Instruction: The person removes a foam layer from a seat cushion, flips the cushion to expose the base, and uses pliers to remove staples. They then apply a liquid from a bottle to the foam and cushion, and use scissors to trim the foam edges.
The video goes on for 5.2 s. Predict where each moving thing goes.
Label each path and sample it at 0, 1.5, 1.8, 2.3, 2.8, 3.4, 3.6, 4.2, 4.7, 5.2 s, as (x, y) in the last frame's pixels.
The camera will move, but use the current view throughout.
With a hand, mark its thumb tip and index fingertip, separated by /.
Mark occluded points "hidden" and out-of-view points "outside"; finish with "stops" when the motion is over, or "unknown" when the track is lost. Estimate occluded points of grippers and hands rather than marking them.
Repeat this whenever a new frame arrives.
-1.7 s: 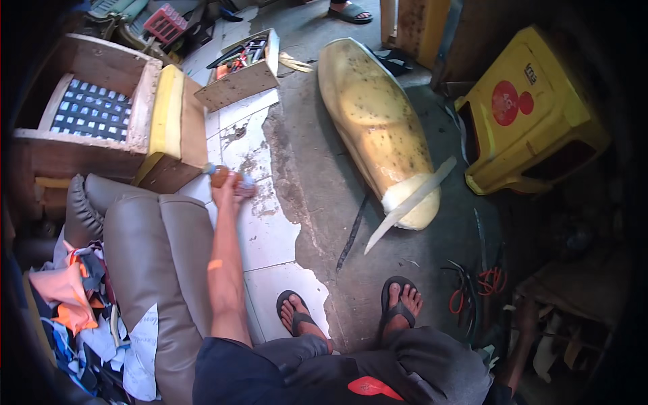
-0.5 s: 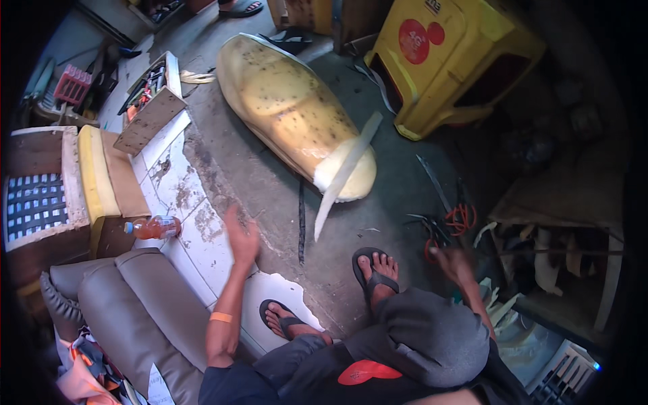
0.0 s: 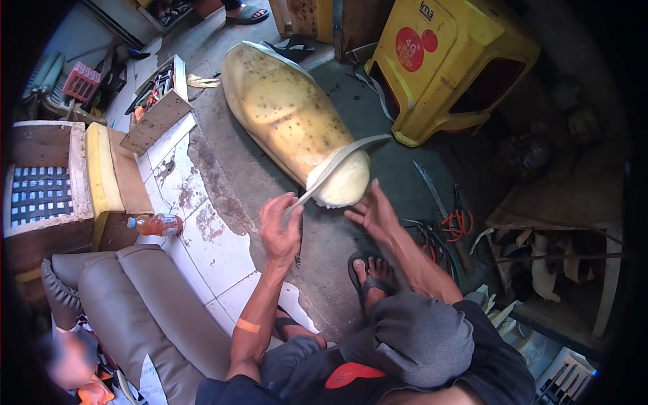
long white foam strip: (334, 164) (330, 221) (332, 221) (333, 221) (333, 221) (331, 220) (327, 222) (349, 206) (338, 189) (334, 189)
orange-handled scissors: (459, 218) (459, 218) (459, 218) (459, 218) (459, 218) (459, 218) (459, 218) (459, 218) (455, 207) (338, 232)
left hand: (299, 209)/(292, 199) (256, 248)/(255, 245) (260, 246)/(258, 242) (262, 244)/(258, 240) (256, 245)/(245, 243) (315, 258)/(302, 237) (311, 257)/(301, 236) (342, 242)/(338, 214) (327, 215)/(329, 191) (323, 220)/(332, 196)
right hand: (375, 181)/(354, 184) (335, 220)/(338, 217) (339, 219)/(342, 216) (339, 222)/(342, 217) (338, 222)/(341, 218) (336, 221)/(339, 218) (337, 221)/(339, 217) (465, 219)/(475, 212) (455, 213)/(465, 205) (329, 228)/(338, 228)

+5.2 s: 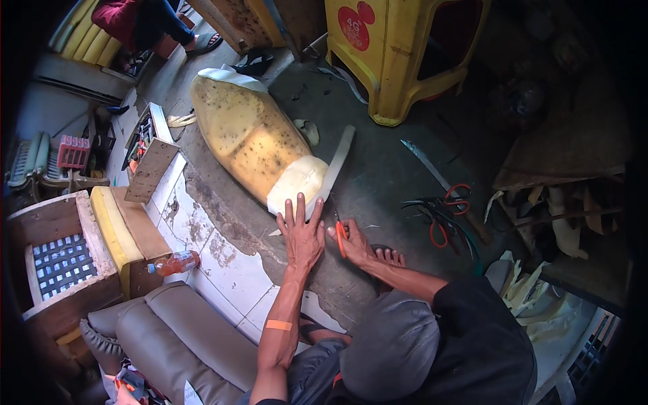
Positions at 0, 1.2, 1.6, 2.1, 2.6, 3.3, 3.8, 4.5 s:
long white foam strip: (325, 191) (325, 188) (325, 189) (324, 191) (324, 193) (301, 220) stops
orange-handled scissors: (340, 232) (331, 216) (334, 214) (330, 208) (328, 200) (330, 216) (324, 210) (322, 199)
left hand: (320, 225)/(321, 200) (315, 227)/(319, 200) (314, 229)/(318, 201) (313, 230)/(316, 201) (303, 218)/(299, 200) (300, 180)/(306, 175) (297, 181)/(304, 175) (288, 178)/(279, 158)
right hand: (328, 231)/(340, 228) (321, 216)/(338, 218) (322, 216)/(339, 218) (319, 210)/(339, 212) (321, 209)/(336, 201) (325, 230)/(340, 217) (322, 222)/(336, 209) (312, 210)/(333, 207)

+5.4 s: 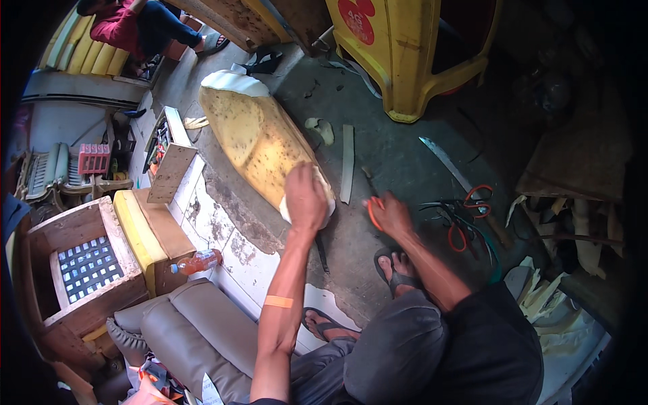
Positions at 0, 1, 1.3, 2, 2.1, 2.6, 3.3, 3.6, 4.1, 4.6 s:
yellow foam seat cushion: (262, 145) (267, 145) (267, 145) (267, 145) (267, 145) (283, 141) stops
long white foam strip: (315, 223) (315, 223) (315, 223) (317, 220) (314, 224) (340, 214) (340, 207) stops
orange-handled scissors: (374, 199) (431, 237) (429, 239) (427, 246) stops
orange-handled scissors: (462, 212) (462, 212) (462, 212) (462, 212) (462, 212) (462, 212) (466, 216) (477, 203) (498, 194) (419, 207)
rectangular white foam offcut: (347, 163) (360, 168) (444, 193) hidden hidden hidden hidden hidden hidden hidden
left hand: (320, 179)/(315, 163) (374, 187)/(365, 187) (439, 227)/(433, 213) (307, 227)/(316, 216) (314, 220)/(319, 210) (341, 207)/(349, 199) (329, 217)/(328, 212) (335, 218)/(332, 211) (323, 210)/(323, 206) (333, 225)/(323, 213)
right hand: (365, 204)/(383, 205) (415, 200)/(417, 187) (436, 207)/(437, 201) (353, 220)/(359, 193) (328, 209)/(335, 191) (367, 183)/(367, 178) (495, 204)/(494, 196) (510, 205)/(508, 196) (516, 204)/(529, 190) (423, 224)/(411, 194)

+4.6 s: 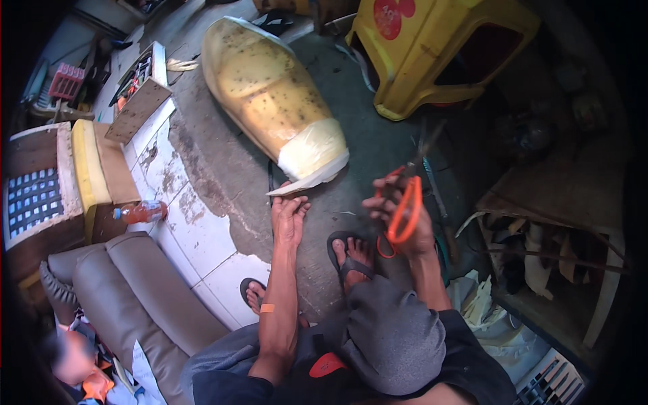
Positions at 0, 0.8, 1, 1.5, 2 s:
long white foam strip: (312, 181) (312, 181) (312, 181) (315, 180) (324, 175)
orange-handled scissors: (410, 184) (340, 224) (333, 215) (333, 212) (384, 219)
left hand: (297, 197)/(288, 184) (290, 190)/(289, 188) (289, 189)/(287, 187) (287, 191)/(287, 190) (335, 214)/(334, 210)
right hand: (399, 207)/(391, 178) (336, 236)/(340, 235) (328, 224)/(332, 224) (328, 223)/(336, 223) (386, 235)/(394, 218)

